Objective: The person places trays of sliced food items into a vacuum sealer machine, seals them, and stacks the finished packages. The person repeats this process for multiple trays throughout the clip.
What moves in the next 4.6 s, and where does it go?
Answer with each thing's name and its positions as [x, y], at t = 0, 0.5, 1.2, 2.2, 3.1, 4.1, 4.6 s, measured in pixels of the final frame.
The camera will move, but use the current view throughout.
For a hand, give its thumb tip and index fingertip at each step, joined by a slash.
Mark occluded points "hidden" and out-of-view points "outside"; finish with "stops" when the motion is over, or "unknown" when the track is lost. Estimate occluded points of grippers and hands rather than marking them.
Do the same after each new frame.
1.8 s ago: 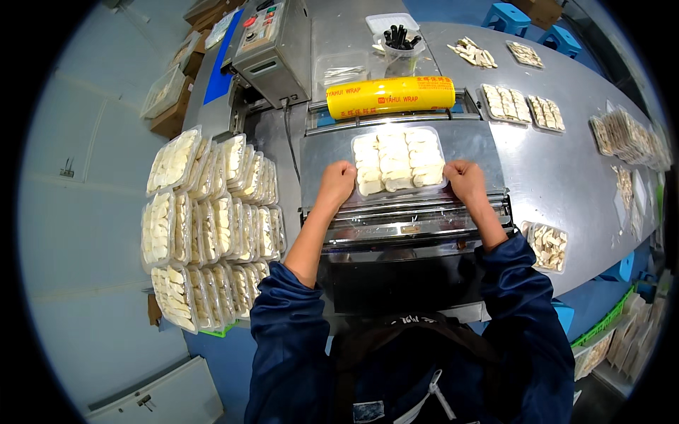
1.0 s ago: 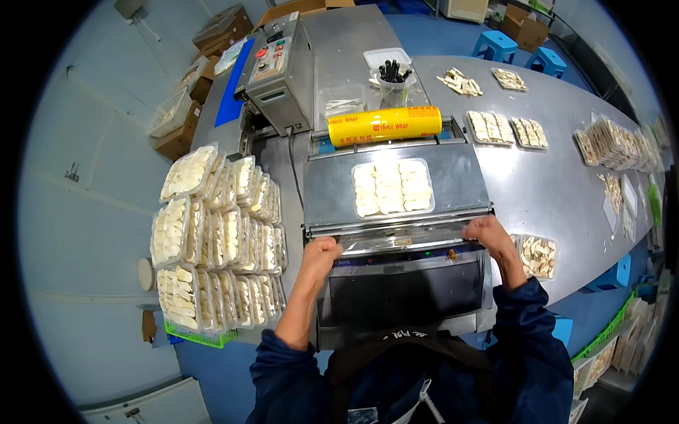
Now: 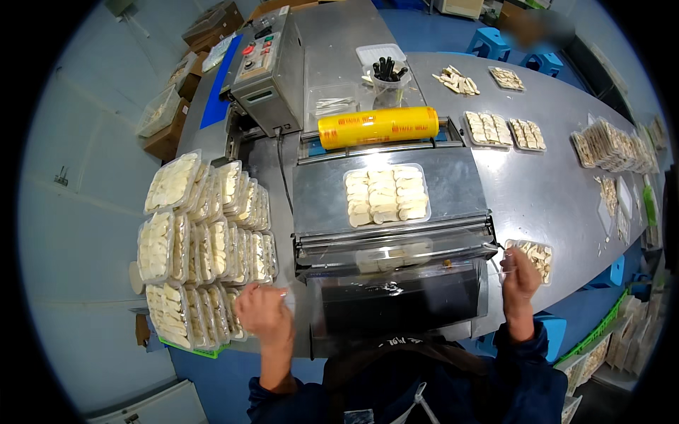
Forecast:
clear tray of mushroom slices: [386, 195] [386, 195] [392, 219] [401, 294] [437, 357] [415, 347] [420, 350]
clear cling film sheet: [395, 273] [386, 191] [392, 219] [402, 289] [433, 350] [412, 339] [417, 340]
left hand: [279, 286]/[276, 287] [339, 176]/[342, 169] [340, 217]/[351, 222] [348, 285]/[350, 293] [414, 344]/[425, 336] [380, 291]/[404, 296] [381, 319]/[405, 304]
right hand: [511, 252]/[509, 249] [429, 171]/[427, 162] [443, 212]/[431, 218] [457, 280]/[455, 288] [484, 317]/[472, 307] [446, 323]/[421, 325] [457, 336]/[440, 347]

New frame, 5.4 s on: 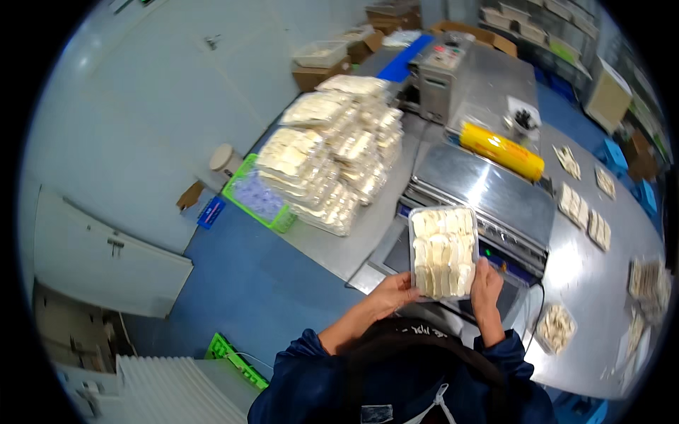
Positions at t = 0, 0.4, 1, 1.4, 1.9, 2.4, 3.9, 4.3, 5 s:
clear tray of mushroom slices: [443, 252] [334, 79] [361, 78] stops
clear tray of mushroom slices: [599, 230] [599, 230] [599, 230] [599, 230] [599, 230] [599, 238] [491, 192] stops
clear cling film sheet: [443, 252] [334, 79] hidden hidden hidden hidden hidden hidden hidden
clear cling film sheet: hidden hidden hidden hidden hidden hidden [471, 233] [477, 232] [487, 227]
left hand: [421, 289]/[429, 276] [340, 98]/[343, 99] [411, 127]/[414, 134] [469, 286]/[464, 290] [459, 293]/[455, 295] [458, 294]/[455, 296] [461, 185]/[463, 185] [449, 205]/[445, 190] [478, 211]/[477, 195]
right hand: [481, 259]/[476, 270] [477, 262]/[465, 279] [521, 319]/[502, 328] [589, 295]/[582, 301] [608, 251]/[605, 256] [606, 260]/[603, 265] [519, 215]/[518, 220] [517, 249]/[522, 258] [514, 231]/[517, 228]

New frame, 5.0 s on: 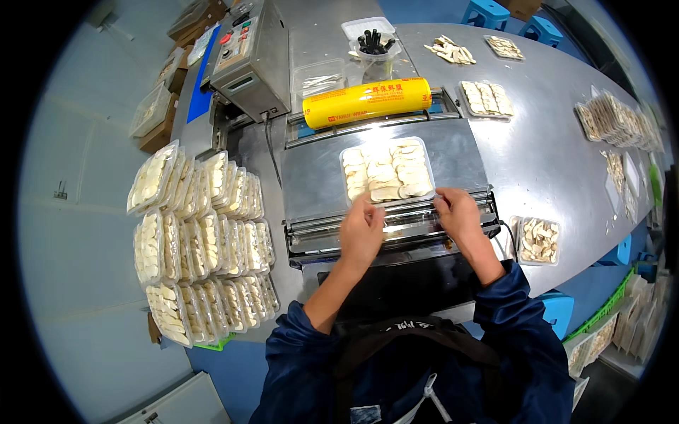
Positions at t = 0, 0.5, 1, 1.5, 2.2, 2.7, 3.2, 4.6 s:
clear cling film sheet: [403, 223] [403, 225] [402, 227] [401, 229] [399, 250] [382, 244] [384, 214] [405, 230]
left hand: [382, 212]/[369, 192] [415, 221]/[399, 195] [386, 218]/[372, 196] [335, 244]/[333, 248] [313, 263]/[306, 269] [272, 275]/[267, 275] [278, 250]/[286, 242] [372, 126]/[371, 124]
right hand: [439, 200]/[440, 191] [433, 198]/[433, 186] [439, 195]/[441, 185] [465, 220]/[467, 223] [488, 228]/[491, 231] [518, 240]/[516, 235] [511, 205]/[505, 199] [489, 221]/[486, 217]

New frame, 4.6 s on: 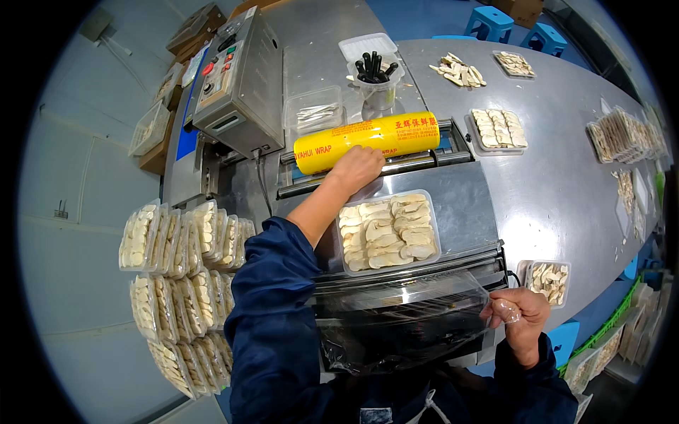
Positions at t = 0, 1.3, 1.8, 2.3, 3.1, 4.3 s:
clear cling film sheet: [403, 316] [408, 314] [413, 302] stops
left hand: [372, 169]/[371, 167] [332, 173]/[323, 173] [378, 134]/[373, 128] [377, 136]/[368, 128] [367, 139]/[363, 130] [360, 149]/[352, 142]

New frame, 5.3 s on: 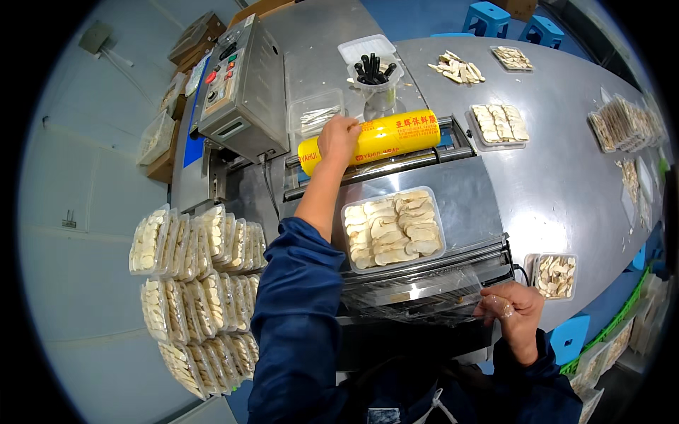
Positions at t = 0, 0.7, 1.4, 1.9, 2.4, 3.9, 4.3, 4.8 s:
clear cling film sheet: [412, 297] [397, 300] [414, 299] [402, 315] [396, 312] [411, 294] stops
left hand: [355, 130]/[353, 124] [240, 247]/[234, 235] [344, 305]/[343, 297] [318, 326]/[322, 326] [331, 283]/[332, 277] [350, 156]/[347, 158] [357, 172]/[363, 169] [348, 171]/[364, 164]
right hand: [488, 298]/[484, 295] [499, 284]/[491, 282] [501, 270]/[496, 270] [491, 288]/[490, 297] [456, 323]/[456, 319] [473, 290]/[471, 287] [476, 294]/[474, 292] [478, 295]/[476, 294]

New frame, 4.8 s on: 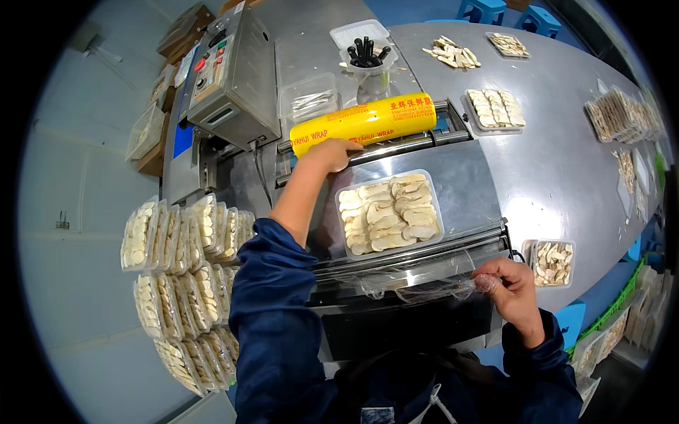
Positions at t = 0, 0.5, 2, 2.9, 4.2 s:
clear cling film sheet: [412, 280] [414, 278] [413, 277] [407, 296] [386, 203]
left hand: [342, 155]/[359, 148] [344, 157]/[348, 155] [310, 163]/[311, 158] [333, 302]/[333, 301] [298, 199]/[306, 183]
right hand: [479, 280]/[477, 279] [480, 282]/[479, 280] [487, 272]/[485, 271] [482, 281]/[480, 283] [478, 162]/[466, 150]

